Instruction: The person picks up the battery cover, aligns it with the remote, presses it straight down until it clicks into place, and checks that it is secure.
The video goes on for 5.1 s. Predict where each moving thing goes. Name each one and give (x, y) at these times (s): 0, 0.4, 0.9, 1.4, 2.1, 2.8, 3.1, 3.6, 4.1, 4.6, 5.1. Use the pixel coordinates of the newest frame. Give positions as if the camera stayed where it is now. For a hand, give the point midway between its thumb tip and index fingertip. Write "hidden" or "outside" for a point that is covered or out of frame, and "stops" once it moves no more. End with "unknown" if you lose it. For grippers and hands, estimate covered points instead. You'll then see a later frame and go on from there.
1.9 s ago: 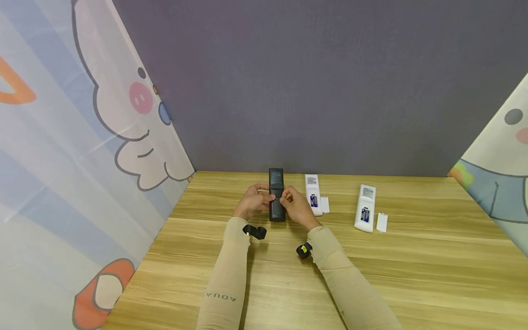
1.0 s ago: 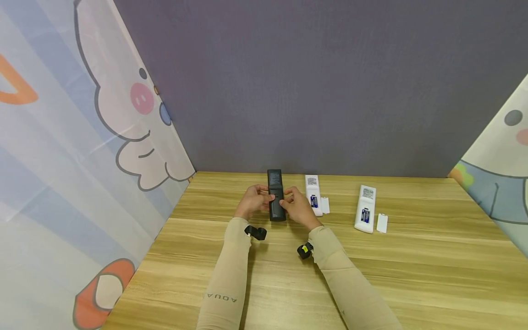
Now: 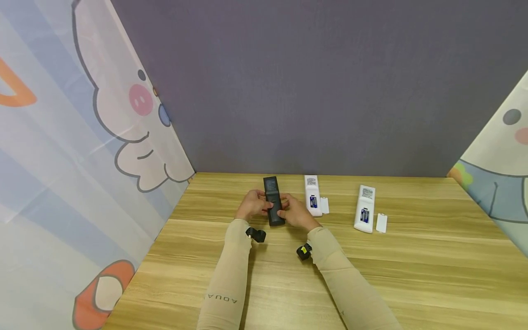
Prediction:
left hand: (269, 202) (268, 202) (268, 204) (269, 204) (269, 204) (268, 202) (268, 202) (272, 198) (289, 193) (294, 195) (307, 197)
right hand: (278, 207) (277, 208) (277, 210) (277, 210) (278, 210) (277, 211) (278, 211) (284, 213) (307, 196) (324, 193) (327, 198)

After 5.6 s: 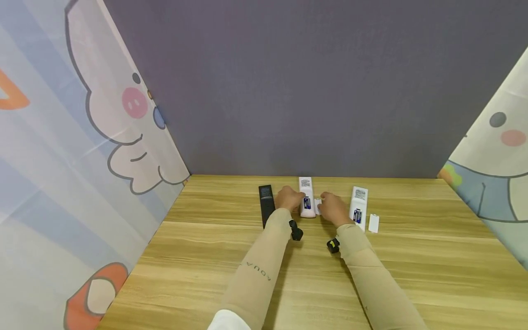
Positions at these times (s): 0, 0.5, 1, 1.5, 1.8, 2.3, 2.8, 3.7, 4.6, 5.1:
white battery cover: (318, 206) (318, 205) (318, 205) (319, 205) (319, 206) (320, 207) (320, 204) (320, 199) (318, 194) (315, 193)
left hand: (302, 200) (306, 198) (307, 198) (308, 197) (305, 196) (303, 196) (301, 192) (304, 190) stops
right hand: (322, 203) (321, 209) (321, 207) (322, 207) (325, 204) (327, 203) (326, 200) (325, 194) (324, 189) (322, 189)

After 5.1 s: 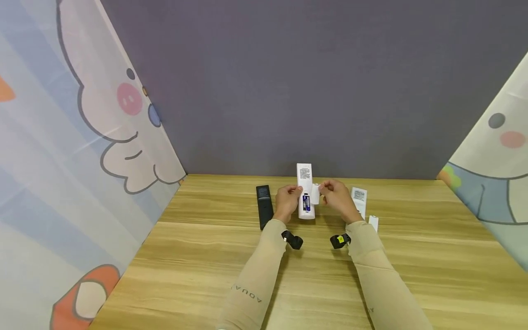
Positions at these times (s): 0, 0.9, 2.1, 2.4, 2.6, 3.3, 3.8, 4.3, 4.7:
white battery cover: (314, 193) (312, 197) (306, 201) stops
right hand: (321, 189) (318, 191) (311, 195) stops

